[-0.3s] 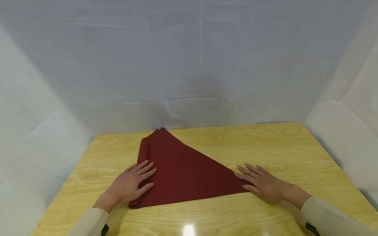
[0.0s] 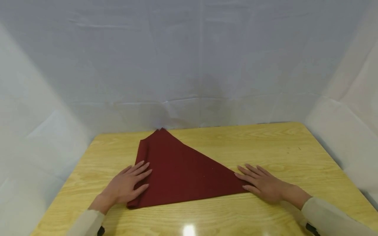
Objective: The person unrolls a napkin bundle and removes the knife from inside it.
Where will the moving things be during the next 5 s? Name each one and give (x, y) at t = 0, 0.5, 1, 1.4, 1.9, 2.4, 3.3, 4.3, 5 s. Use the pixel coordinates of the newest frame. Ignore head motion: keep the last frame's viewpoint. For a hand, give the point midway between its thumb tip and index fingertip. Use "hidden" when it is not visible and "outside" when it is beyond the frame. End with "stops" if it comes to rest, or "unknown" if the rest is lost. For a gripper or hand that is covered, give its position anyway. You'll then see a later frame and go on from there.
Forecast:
gold table knife: hidden hidden (138, 152) (138, 152) (138, 152) (135, 152) (125, 152) (123, 158) (135, 154)
left hand: (147, 175) (141, 175) (131, 175) (131, 175) (140, 177) (135, 177) (122, 177) (122, 178) (134, 174)

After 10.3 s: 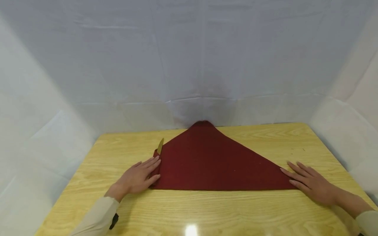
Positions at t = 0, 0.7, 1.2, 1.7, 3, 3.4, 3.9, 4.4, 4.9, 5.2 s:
gold table knife: (160, 147) (160, 146) (160, 147) (159, 147) (149, 150) (149, 150) (149, 151) (147, 150) stops
left hand: (157, 166) (160, 164) (165, 167) (159, 167) (148, 168) (150, 168) (154, 169) (151, 168) (149, 168) unknown

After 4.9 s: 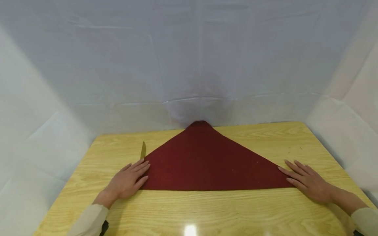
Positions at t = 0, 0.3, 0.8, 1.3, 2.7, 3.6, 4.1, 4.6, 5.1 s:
gold table knife: (143, 151) (142, 151) (141, 152) hidden (138, 153) (134, 153) (130, 155) stops

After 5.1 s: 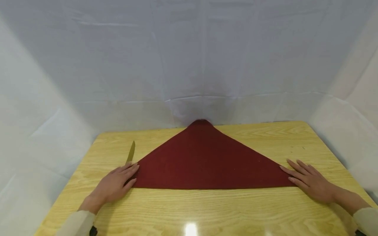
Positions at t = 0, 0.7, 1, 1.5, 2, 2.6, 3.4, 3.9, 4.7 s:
gold table knife: (131, 153) (131, 154) (131, 154) (130, 154) (127, 155) (124, 157) (120, 160) (118, 165) (117, 166)
left hand: (135, 171) (131, 171) (130, 172) (127, 173) (122, 173) unknown

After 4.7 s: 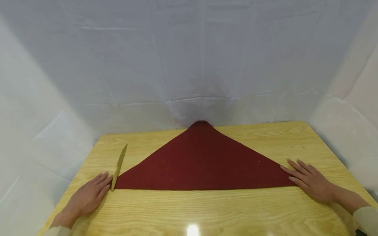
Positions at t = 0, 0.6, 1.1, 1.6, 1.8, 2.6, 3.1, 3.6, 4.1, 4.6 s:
left hand: (110, 180) (109, 182) (108, 176) (115, 164) (117, 164) (114, 174) (116, 174) (115, 177) (114, 178) (113, 173)
right hand: (279, 171) (278, 171) (278, 171) (278, 171) (278, 171) (278, 171) (279, 172) (281, 176) stops

